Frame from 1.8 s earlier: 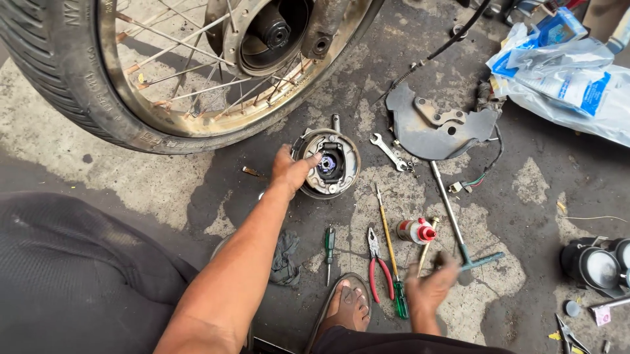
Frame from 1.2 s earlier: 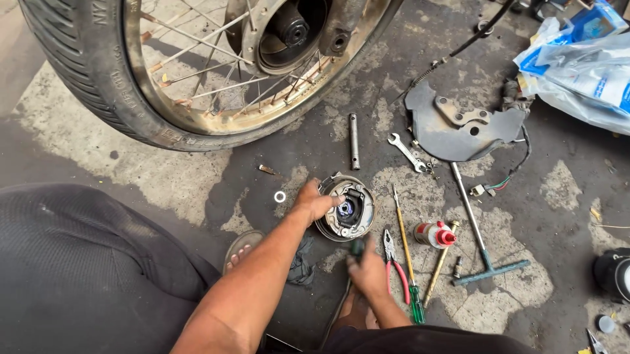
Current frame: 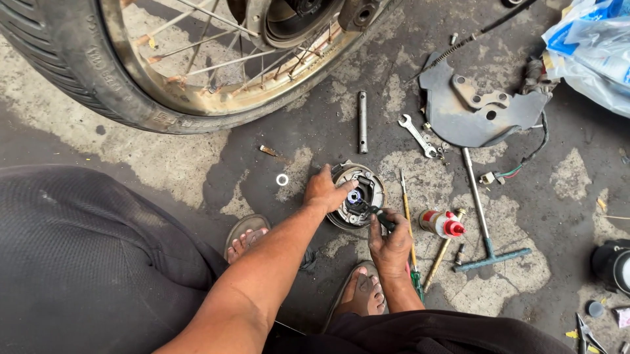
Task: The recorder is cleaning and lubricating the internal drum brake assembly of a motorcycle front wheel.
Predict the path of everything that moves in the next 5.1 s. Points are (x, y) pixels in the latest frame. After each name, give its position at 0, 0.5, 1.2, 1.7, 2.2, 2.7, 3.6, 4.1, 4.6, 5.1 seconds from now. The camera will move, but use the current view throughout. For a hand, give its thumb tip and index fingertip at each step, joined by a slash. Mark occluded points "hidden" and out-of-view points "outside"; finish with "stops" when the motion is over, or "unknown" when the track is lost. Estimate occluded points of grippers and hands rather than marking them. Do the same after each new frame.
short green-handled screwdriver: (380, 216) (386, 213) (367, 211) (360, 212) (353, 204) (353, 202) (357, 199) (353, 201) (364, 192) (363, 198)
left hand: (356, 185)/(323, 165) (355, 188)/(322, 169) (353, 188)/(323, 170) (349, 187)/(321, 169) (345, 178)/(313, 166) (347, 176)/(315, 165) (348, 175)/(319, 166) (344, 178)/(313, 166) (350, 177)/(317, 164) (350, 174)/(320, 163)
right hand: (373, 217)/(389, 215) (378, 216)/(396, 212) (377, 224)/(377, 212) (368, 222)/(370, 219) (354, 213)/(356, 203) (358, 215)/(357, 197) (368, 208)/(370, 202) (355, 212)/(353, 201) (372, 205)/(370, 193) (373, 211)/(366, 201)

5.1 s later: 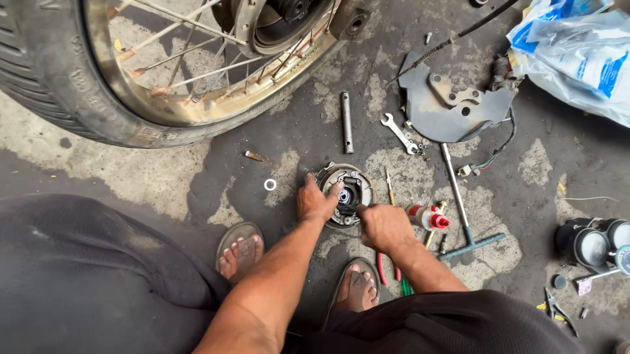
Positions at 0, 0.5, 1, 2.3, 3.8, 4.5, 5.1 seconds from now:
short green-handled screwdriver: (356, 209) (350, 202) (359, 200) (396, 257) (373, 258) stops
oil bottle with red nozzle: (427, 217) (427, 217) (427, 217) (427, 217) (335, 202) (327, 201) (405, 195)
left hand: (342, 185)/(310, 175) (344, 183)/(313, 175) (345, 183)/(312, 174) (344, 178)/(310, 170) (333, 174)/(312, 171) stops
right hand: (367, 222)/(359, 212) (361, 219)/(361, 200) (366, 220)/(366, 199) (399, 248)/(419, 237) (369, 218)/(363, 186) (371, 215)/(363, 184) (417, 205)/(441, 177)

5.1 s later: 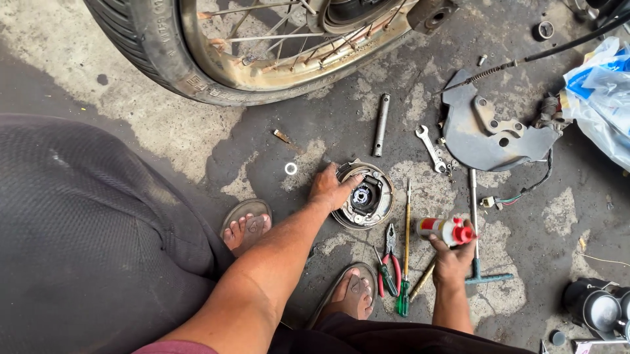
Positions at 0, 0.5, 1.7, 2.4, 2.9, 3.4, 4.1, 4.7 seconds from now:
short green-handled screwdriver: (386, 273) (382, 264) (369, 200) (368, 202) (363, 206) (374, 203) (364, 203) (369, 208)
oil bottle with red nozzle: (445, 230) (430, 236) stops
right hand: (431, 237)/(462, 218) (380, 273)/(388, 258) (387, 214)/(386, 212) (373, 219)/(377, 203) (364, 220)/(361, 212) (381, 220)/(377, 209) (367, 223)/(369, 202) (369, 225)/(371, 217)

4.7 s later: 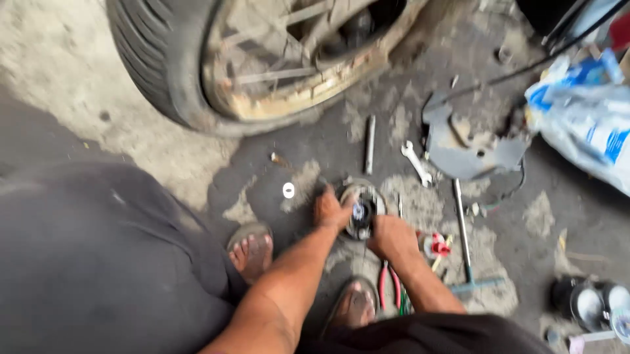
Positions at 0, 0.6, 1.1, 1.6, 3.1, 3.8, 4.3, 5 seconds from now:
round drum brake plate with shoes: (359, 210) (367, 193) (485, 176) hidden outside (384, 11) (388, 93) (372, 102)
short green-handled screwdriver: (372, 222) (427, 237) stops
spoked motorcycle wheel with tire: (281, 49) (281, 49) (281, 49) outside outside outside outside outside
left hand: (356, 198)/(332, 188) (363, 175)/(331, 165) (478, 138)/(442, 131) unknown
right hand: (376, 238)/(376, 231) (400, 254)/(418, 244) (536, 242)/(487, 170) unknown

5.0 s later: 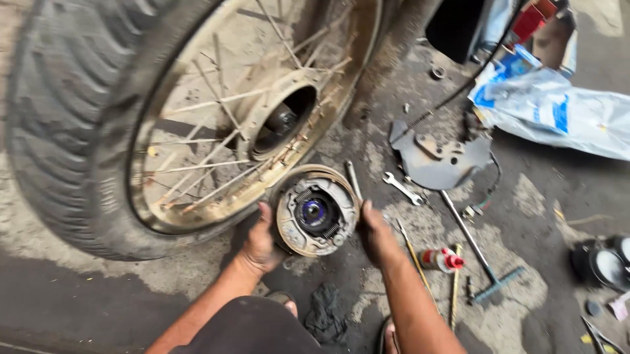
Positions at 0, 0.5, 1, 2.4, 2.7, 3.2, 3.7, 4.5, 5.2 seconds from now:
round drum brake plate with shoes: (315, 210) (319, 221) (301, 227) (306, 229) (305, 228) (304, 227) (300, 224) (295, 217) (298, 214)
oil bottle with red nozzle: (442, 260) (447, 240) (364, 182) (330, 194) (327, 196) (331, 193) (343, 194) (329, 208) (334, 207)
left hand: (260, 202)/(307, 196) (277, 213)/(298, 208) (279, 231)/(294, 206) (256, 218)/(291, 208) (252, 216)/(293, 207) (249, 216)/(291, 205) (250, 215)/(285, 205) (248, 212)/(277, 202) (257, 211)/(271, 224)
right hand: (365, 205)/(352, 197) (445, 247)/(448, 243) (371, 182)/(371, 167) (324, 206)/(352, 168) (324, 204)/(349, 170) (329, 203)/(356, 170) (347, 202)/(368, 170) (333, 218)/(358, 179) (340, 220)/(368, 177)

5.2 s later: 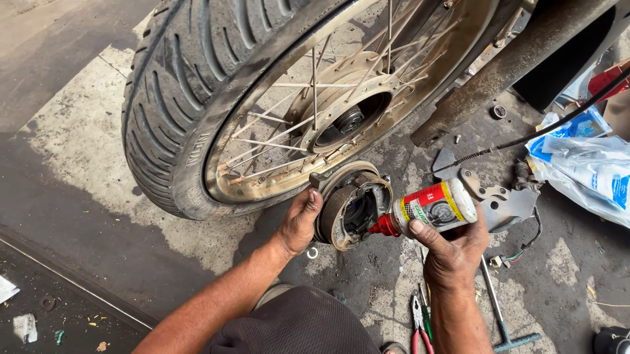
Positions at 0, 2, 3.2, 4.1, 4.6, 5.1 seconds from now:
round drum brake plate with shoes: (352, 206) (369, 203) (382, 199) (382, 198) (376, 196) (373, 190)
oil bottle with red nozzle: (429, 208) (501, 353) stops
left hand: (315, 192)/(320, 209) (330, 154)/(356, 171) (337, 201)/(388, 212) (316, 207)/(397, 214) (312, 212)/(381, 218) outside/(142, 237)
right hand: (415, 223)/(448, 189) (466, 274)/(424, 207) (426, 199)/(441, 204) (385, 191)/(451, 209) (373, 210)/(453, 217) (363, 212)/(396, 193)

